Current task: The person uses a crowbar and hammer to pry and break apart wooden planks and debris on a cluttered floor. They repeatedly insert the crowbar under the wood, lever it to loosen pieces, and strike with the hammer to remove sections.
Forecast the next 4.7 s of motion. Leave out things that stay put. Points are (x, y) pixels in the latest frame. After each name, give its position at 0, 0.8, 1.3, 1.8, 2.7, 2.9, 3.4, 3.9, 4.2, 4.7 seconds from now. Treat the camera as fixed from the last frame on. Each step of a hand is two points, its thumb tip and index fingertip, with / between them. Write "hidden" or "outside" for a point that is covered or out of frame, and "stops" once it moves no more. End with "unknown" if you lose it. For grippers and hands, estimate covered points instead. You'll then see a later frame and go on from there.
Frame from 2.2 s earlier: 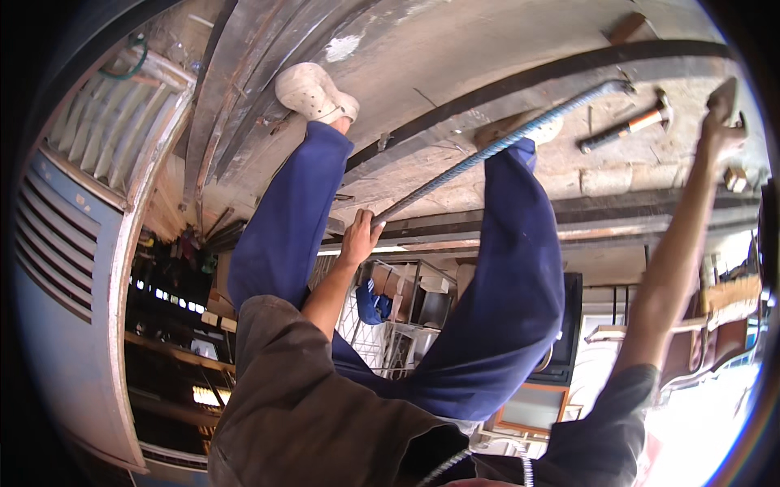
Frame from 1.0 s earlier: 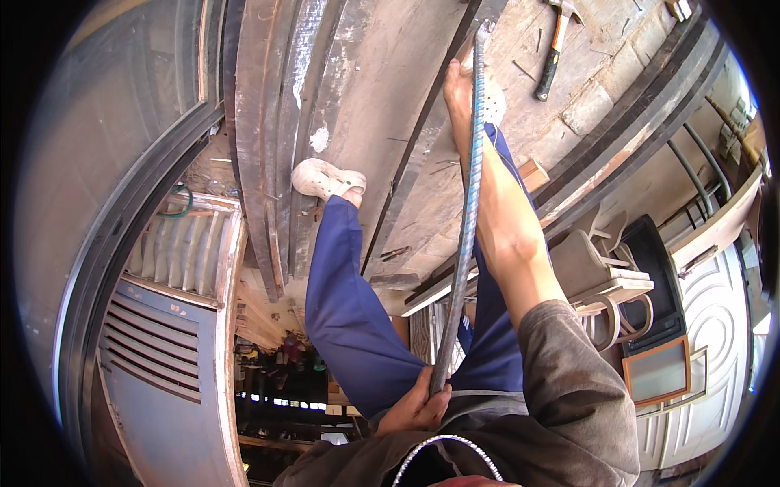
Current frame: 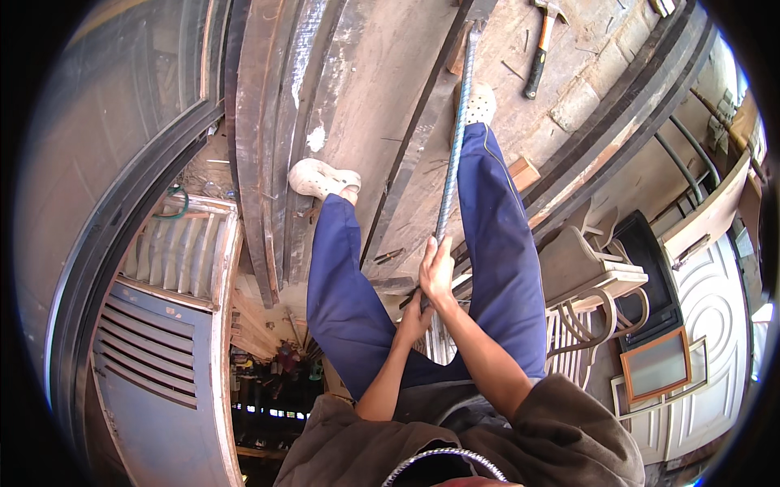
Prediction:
rebar crowbar: (452, 170) (442, 111) (478, 233) (444, 321) (478, 287) (474, 264) (466, 274) (442, 344) (439, 340) (423, 299)
small wooden block: (457, 58) (457, 58) (457, 58) (457, 58) (457, 58) (457, 58) (492, 73) (424, 218) (384, 273) (372, 281)
left hand: (433, 305)/(427, 292) (393, 186)/(388, 180) (470, 354)/(462, 324) (518, 405)/(514, 392) (526, 356)/(535, 358) (519, 332)/(530, 329) (510, 323)/(512, 325) (471, 369)/(470, 373) (466, 365)/(462, 370) (437, 343)/(430, 347)
right hand: (431, 241)/(437, 240) (401, 151)/(401, 160) (481, 248)/(463, 269) (457, 347)/(465, 341) (484, 38)/(500, 33) outside/(470, 0) (496, 66)/(511, 57) (438, 213)/(430, 194) (393, 268)/(373, 260) (350, 283)/(342, 274)

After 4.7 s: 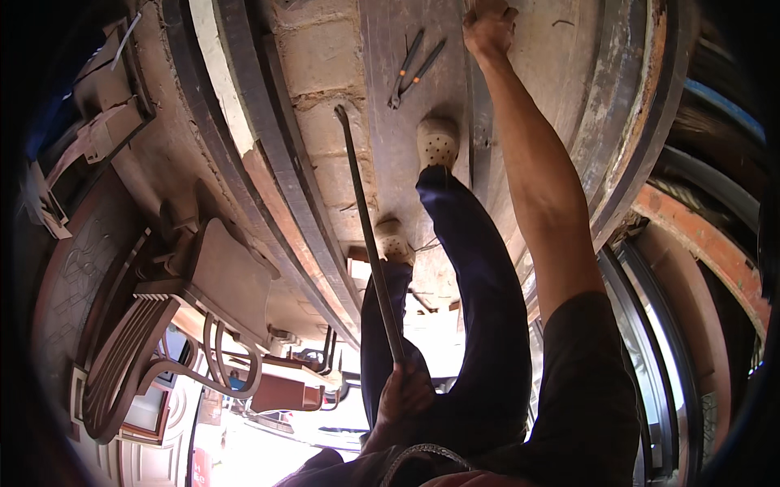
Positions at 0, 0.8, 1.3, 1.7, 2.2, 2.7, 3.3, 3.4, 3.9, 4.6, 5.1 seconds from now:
rebar crowbar: (369, 237) (470, 218) (500, 203) (504, 211) (497, 133) (495, 160) (493, 167) (495, 168) (499, 168) (484, 171) (469, 186)
small wooden block: (463, 147) outside outside outside outside outside outside outside outside hidden hidden
left hand: (390, 366)/(409, 373) (493, 419)/(501, 408) (525, 398)/(530, 398) (524, 430)/(528, 432) (528, 336)/(521, 337) (519, 322)/(511, 320) (510, 313)/(502, 311) (512, 316)/(502, 313) (519, 319)/(509, 314) (495, 282)/(488, 285) (478, 270)/(465, 271)
right hand: (470, 2)/(485, 5) (473, 286)/(469, 263) (504, 246)/(493, 232) (511, 288)/(498, 269) (499, 180)/(494, 163) (499, 201)/(498, 181) (494, 198)/(489, 185) (497, 203)/(494, 187) (501, 207)/(499, 189) (485, 255)/(493, 254) (464, 230)/(473, 228)

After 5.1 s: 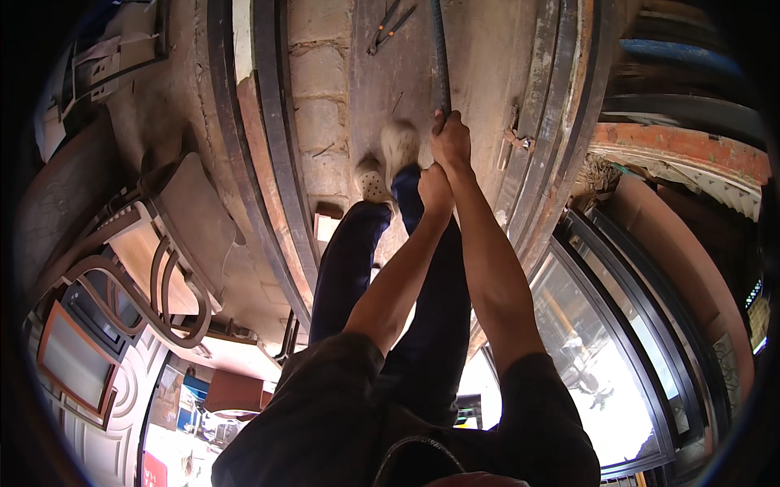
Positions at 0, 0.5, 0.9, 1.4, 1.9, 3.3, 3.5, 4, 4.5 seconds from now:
rebar crowbar: (441, 79) (478, 87) (462, 81) (453, 76) (454, 80) (449, 78) (453, 75) (462, 88) (461, 86)
left hand: (453, 171)/(440, 176) (494, 177)/(490, 180) (485, 183)/(476, 183) (470, 176)/(469, 177) (473, 172)/(470, 170) (470, 176)/(465, 169) (475, 177)/(467, 170) (479, 180)/(473, 183) (480, 171)/(473, 173)
right hand: (437, 112)/(446, 122) (475, 114)/(482, 126) (462, 113)/(470, 127) (454, 117)/(463, 126) (456, 117)/(463, 126) (449, 117)/(456, 126) (449, 119)/(454, 130) (462, 130)/(466, 137) (457, 120)/(462, 134)

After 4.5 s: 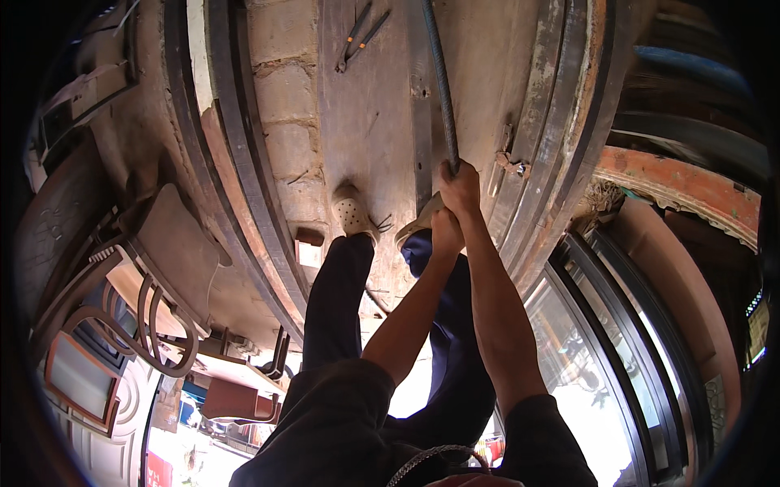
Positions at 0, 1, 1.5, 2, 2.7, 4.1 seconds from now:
rebar crowbar: (446, 110) (420, 102) (432, 103) (430, 99) (432, 99) (295, 285)
left hand: (465, 211)/(458, 211) (438, 216)/(428, 214) (459, 227)/(452, 218) (449, 218)/(444, 215) (450, 216)/(446, 215) (317, 372)/(324, 376)
right hand: (438, 155)/(445, 170) (416, 139)/(413, 173) (439, 136)/(428, 182) (429, 137)/(425, 165) (430, 138)/(426, 170) (320, 305)/(322, 316)

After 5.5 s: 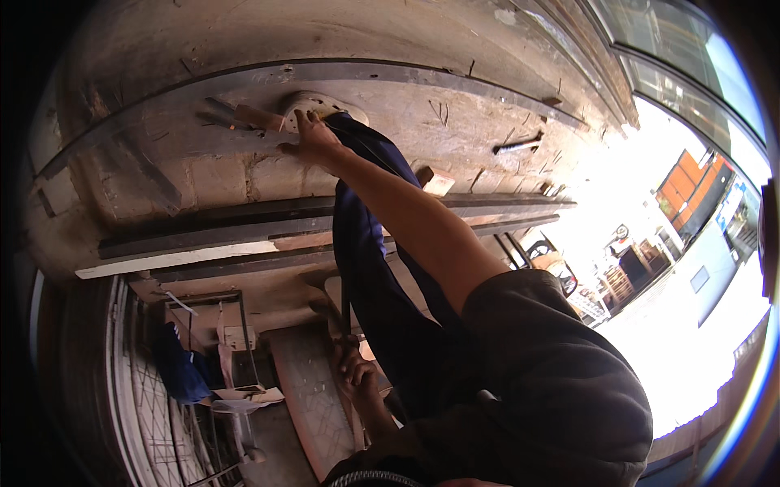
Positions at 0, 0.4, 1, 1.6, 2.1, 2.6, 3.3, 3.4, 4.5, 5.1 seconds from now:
rebar crowbar: (345, 304) (352, 331) (423, 308) hidden hidden hidden (404, 265) (406, 267) (392, 244) (374, 240)
small wooden block: (257, 118) (258, 93) stops
thick wooden block: (548, 189) (548, 189) (548, 189) (548, 187) (547, 186) (560, 171) (289, 124) (266, 132) (128, 129) (128, 129)
left hand: (337, 348)/(347, 340) (340, 350)/(355, 338) (419, 324)/(429, 318) (498, 194)/(484, 195) (502, 175)/(486, 175) (457, 286)/(443, 289) (447, 315)/(457, 324) (452, 317)/(461, 326) (455, 304)/(476, 306) (501, 357)/(501, 353)
right hand: (283, 144)/(300, 111) (458, 210)/(462, 208) (548, 255)/(547, 259) (543, 187)/(534, 193) (546, 186)/(535, 191) (560, 183)/(547, 181) (328, 138)/(351, 119) (297, 140)/(320, 114) (157, 123)/(159, 63) (368, 244)/(382, 223)

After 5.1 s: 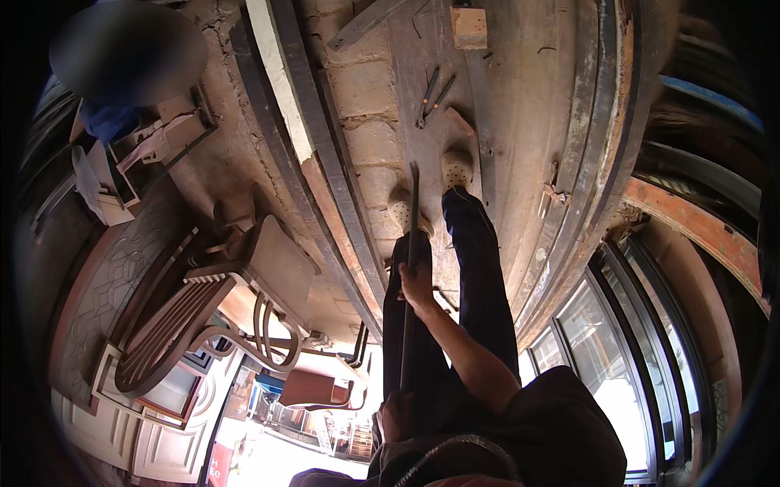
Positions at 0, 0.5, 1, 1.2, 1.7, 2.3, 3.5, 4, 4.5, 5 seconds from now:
rebar crowbar: (411, 268) (489, 192) (508, 149) (505, 142) (567, 117) (505, 167) (495, 171) (487, 158) (469, 153) (478, 164)
left hand: (410, 394)/(403, 393) (486, 360)/(493, 353) (538, 344)/(547, 308) (546, 340)/(555, 321) (661, 310)/(660, 312) (540, 305)/(534, 312) (525, 293)/(523, 283) (505, 278)/(503, 277) (477, 257)/(475, 250) (490, 260)/(486, 253)
right hand: (402, 264)/(410, 262) (479, 136)/(476, 140) (490, 88)/(489, 96) (490, 88)/(489, 96) (517, 56)/(519, 70) (490, 109)/(494, 110) (496, 217)/(505, 214) (484, 219)/(492, 215) (460, 209)/(468, 205) (468, 208)/(476, 209)

